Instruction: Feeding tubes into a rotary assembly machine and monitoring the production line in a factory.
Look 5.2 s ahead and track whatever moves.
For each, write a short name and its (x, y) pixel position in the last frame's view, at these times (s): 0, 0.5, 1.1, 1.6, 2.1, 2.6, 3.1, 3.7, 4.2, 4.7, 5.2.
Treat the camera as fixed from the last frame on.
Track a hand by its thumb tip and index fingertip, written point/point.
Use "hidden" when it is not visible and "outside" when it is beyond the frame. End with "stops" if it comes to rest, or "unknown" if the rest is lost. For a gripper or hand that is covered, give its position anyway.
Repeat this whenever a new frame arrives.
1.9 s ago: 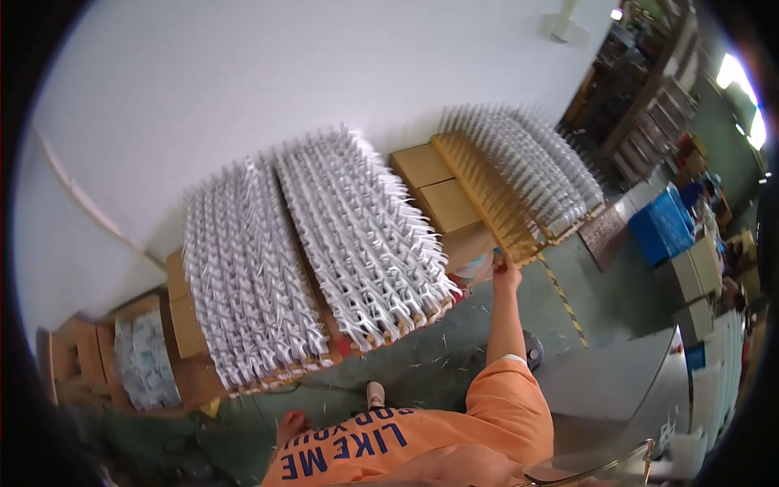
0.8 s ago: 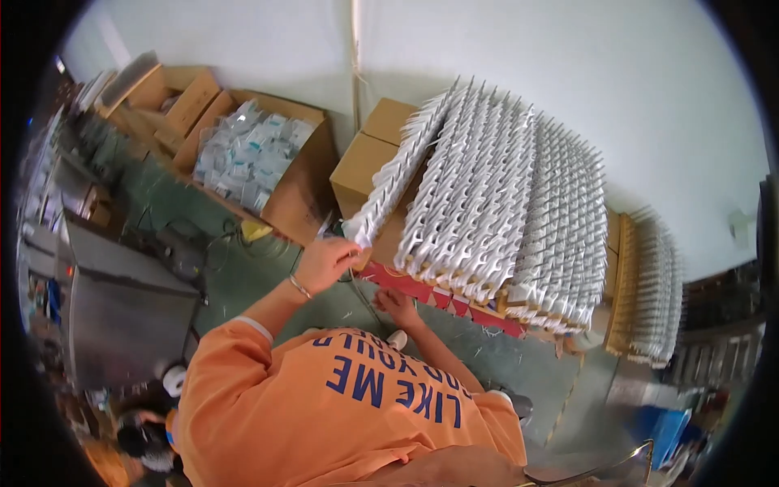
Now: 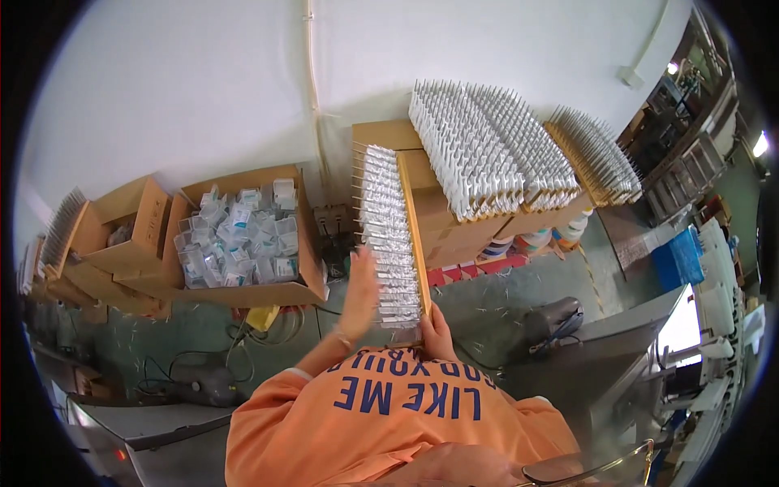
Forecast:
wooden peg rack loaded with white pouches: (392, 237) (407, 219) (452, 272) (472, 279) (515, 328) (574, 394) (633, 408) (645, 419) (664, 418) (665, 412) (657, 415)
left hand: (364, 280)/(356, 254) (316, 192)/(314, 174) (338, 151)/(345, 160) (319, 215)/(329, 221) (392, 241)/(398, 245) (532, 289)/(530, 295) (641, 360)/(637, 359) (650, 365)/(648, 362) (677, 366)/(679, 361) (668, 362)/(668, 359) (647, 373)/(649, 370)
right hand: (427, 315)/(429, 300) (465, 318)/(464, 295) (559, 360)/(547, 341) (601, 333)/(602, 322) (621, 396)/(624, 385) (616, 474)/(631, 455) unknown

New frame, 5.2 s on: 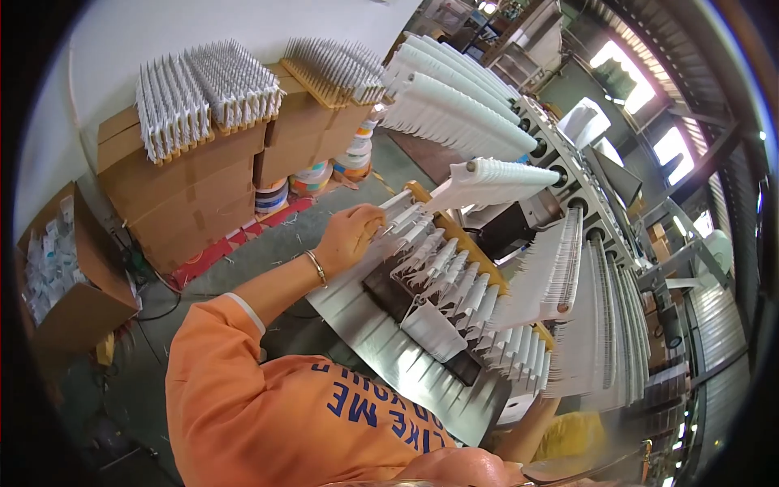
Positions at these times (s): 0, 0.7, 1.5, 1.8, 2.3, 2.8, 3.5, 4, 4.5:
wooden peg rack loaded with white pouches: (465, 282) (472, 299) (460, 292) (460, 292) (460, 292) (460, 292) (468, 304) (466, 301) (475, 302)
metal transfer rod: (433, 309) (433, 309) (418, 353) (385, 351) (355, 306) (359, 322) (350, 334) (356, 327) (369, 299)
bunch of white pouches: (432, 332) (432, 332) (415, 365) (389, 350) (345, 334) (322, 341) (312, 352) (316, 349) (367, 258)
left hand: (377, 224)/(380, 220) (370, 240)/(368, 231) (376, 316)/(383, 311) (362, 276)/(363, 277) (361, 256)/(360, 272) (419, 202)/(430, 201) (450, 235)/(455, 237) (440, 201)/(446, 221) (422, 221)/(429, 231)
right hand: (549, 378)/(540, 367) (547, 385)/(544, 375) (453, 407)/(460, 400) (429, 417)/(428, 410) (344, 397)/(348, 393) (293, 407)/(303, 413) (282, 418)/(289, 416) (284, 414)/(287, 411) (336, 318)/(342, 310)

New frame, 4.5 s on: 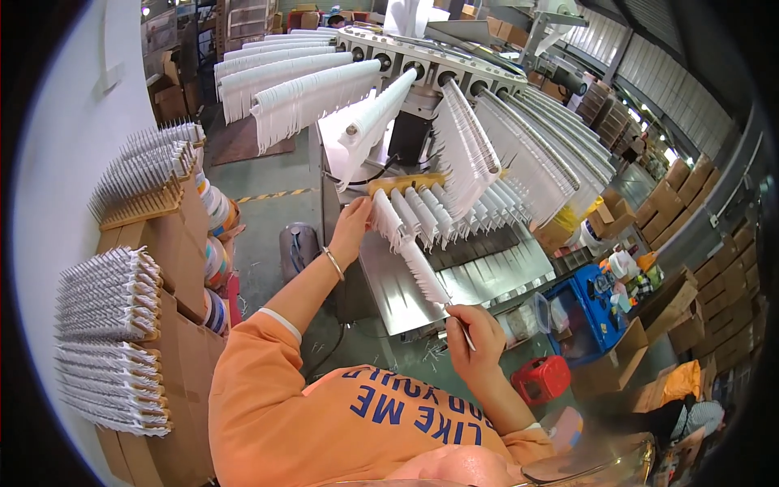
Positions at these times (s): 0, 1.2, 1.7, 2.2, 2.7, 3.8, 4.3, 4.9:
metal transfer rod: (432, 286) (453, 292) (497, 335) (536, 343) (607, 306) (602, 257) (579, 185) (570, 114)
bunch of white pouches: (424, 273) (451, 300) (493, 342) (521, 347) (594, 303) (593, 268) (565, 196) (545, 119)
left hand: (365, 199)/(375, 199) (394, 256)/(407, 213) (428, 283)/(451, 263) (459, 342)/(447, 355) (581, 347)/(582, 351) (570, 239)/(573, 237) (549, 176)/(549, 175) (547, 105)/(550, 95)
right hand: (451, 320)/(453, 313) (503, 362)/(492, 356) (556, 382)/(556, 376) (595, 324)/(589, 316) (576, 361)/(580, 356) (625, 282)/(625, 281) (597, 191)/(594, 191) (581, 124)/(578, 122)

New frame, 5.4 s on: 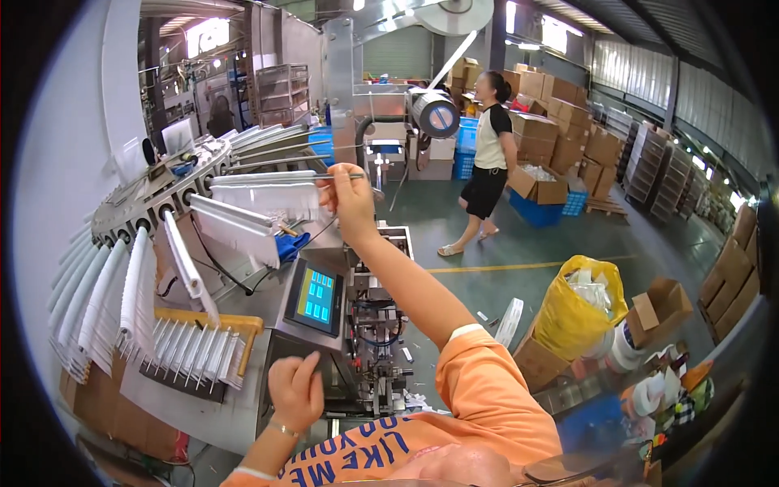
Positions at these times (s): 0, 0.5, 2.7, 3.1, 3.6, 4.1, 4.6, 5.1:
metal transfer rod: (298, 179) (278, 186) hidden hidden outside (364, 469) (152, 430) (101, 385)
left hand: (312, 376)/(314, 358) (225, 429)/(225, 424) (248, 429)/(246, 424) (245, 425)/(245, 419) (236, 423)/(237, 418) (237, 437)/(237, 433) (129, 380)/(131, 380) (132, 328)/(138, 321)
right hand: (339, 168)/(331, 171) (349, 169)/(336, 185) (453, 452)/(448, 464) (457, 465)/(447, 472) (458, 483)/outside (403, 479)/(401, 482) (178, 472)/(181, 466) (95, 435)/(96, 429)

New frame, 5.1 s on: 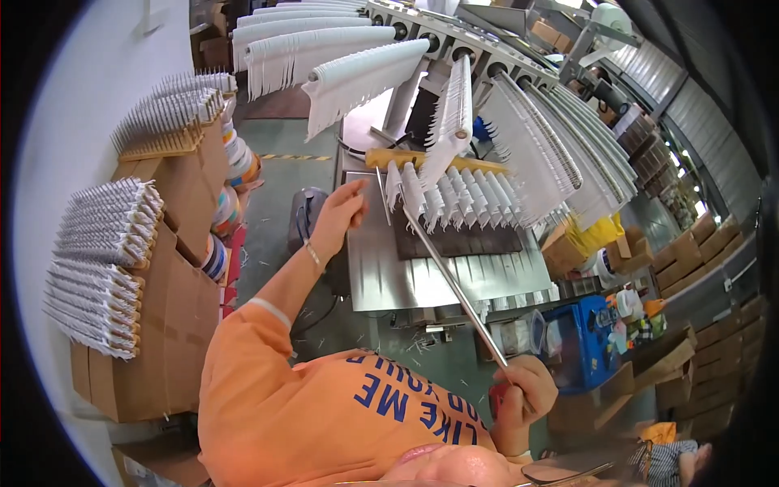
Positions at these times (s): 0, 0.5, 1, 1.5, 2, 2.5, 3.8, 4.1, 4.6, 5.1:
metal transfer rod: (456, 290) (436, 278) (455, 295) (442, 271) (467, 300) (458, 280) (467, 298) (475, 309) (453, 243) (470, 281)
bunch of white pouches: (393, 186) (405, 202) (460, 322) (433, 255) (466, 327) (454, 276) (466, 305) (472, 322) (449, 246) (465, 285)
left hand: (361, 198)/(367, 186) (384, 195)/(397, 190) (394, 173)/(400, 177) (408, 191)/(411, 195) (408, 220)/(418, 210) (408, 205)/(419, 171) (412, 207)/(417, 181) (414, 210)/(420, 182) (413, 207)/(420, 179) (420, 238)/(438, 198)
right hand: (510, 381)/(511, 367) (453, 326)/(450, 313) (485, 379)/(484, 369) (460, 326)/(460, 317) (481, 393)/(480, 386) (470, 337)/(471, 331) (500, 385)/(485, 378) (510, 408)/(494, 398) (492, 321)/(477, 313) (510, 359)/(502, 350)

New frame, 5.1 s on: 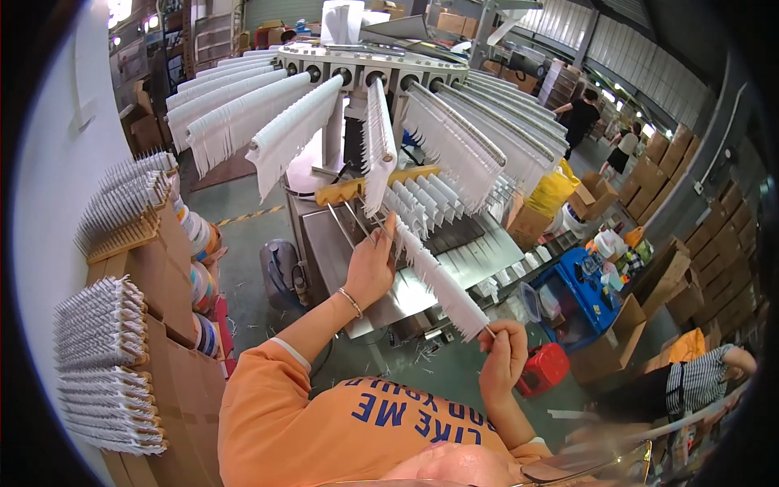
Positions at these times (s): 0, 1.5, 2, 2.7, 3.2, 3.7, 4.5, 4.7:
metal transfer rod: (441, 278) (561, 343) (610, 262) (575, 214) (547, 198) (542, 177) (537, 171) (541, 169)
bunch of white pouches: (438, 282) (555, 348) (610, 262) (585, 230) (557, 211) (551, 187) (549, 177) (550, 177)
left hand: (385, 255)/(388, 215) (514, 339)/(503, 353) (593, 299)/(591, 308) (588, 222)/(590, 217) (569, 210)/(568, 207) (552, 174)/(550, 170) (559, 173)/(556, 171) (559, 173)/(558, 172)
right hand: (503, 332)/(493, 327) (608, 332)/(602, 330) (592, 317)/(597, 317) (599, 245)/(599, 243) (577, 215)/(578, 213) (569, 187)/(569, 185) (563, 177)/(562, 175) (563, 177)/(563, 176)

